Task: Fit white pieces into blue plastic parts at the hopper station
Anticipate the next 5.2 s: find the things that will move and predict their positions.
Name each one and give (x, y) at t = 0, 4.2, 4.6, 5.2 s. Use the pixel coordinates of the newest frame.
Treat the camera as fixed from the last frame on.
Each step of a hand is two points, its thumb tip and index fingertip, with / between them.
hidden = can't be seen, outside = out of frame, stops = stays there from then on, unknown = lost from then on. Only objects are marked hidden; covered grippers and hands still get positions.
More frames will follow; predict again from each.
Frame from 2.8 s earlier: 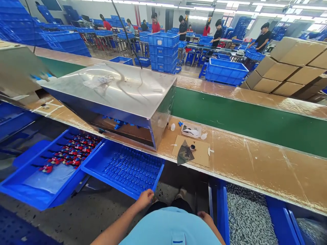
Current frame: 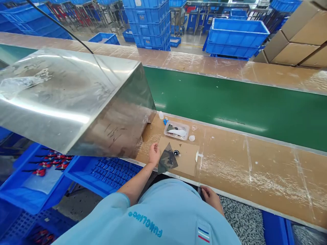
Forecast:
left hand: (157, 148)/(157, 144) (166, 161)/(165, 152) stops
right hand: (202, 189)/(199, 188) (208, 177)/(210, 179) (207, 178)/(210, 180) unknown

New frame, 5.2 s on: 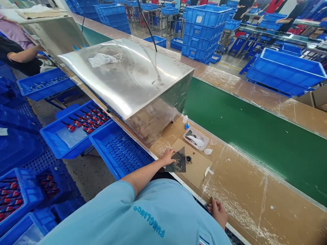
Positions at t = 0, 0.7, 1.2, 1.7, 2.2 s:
left hand: (175, 162)/(176, 153) (185, 134)/(183, 133) (188, 130)/(190, 129) (189, 130)/(189, 128) (174, 142)/(175, 139)

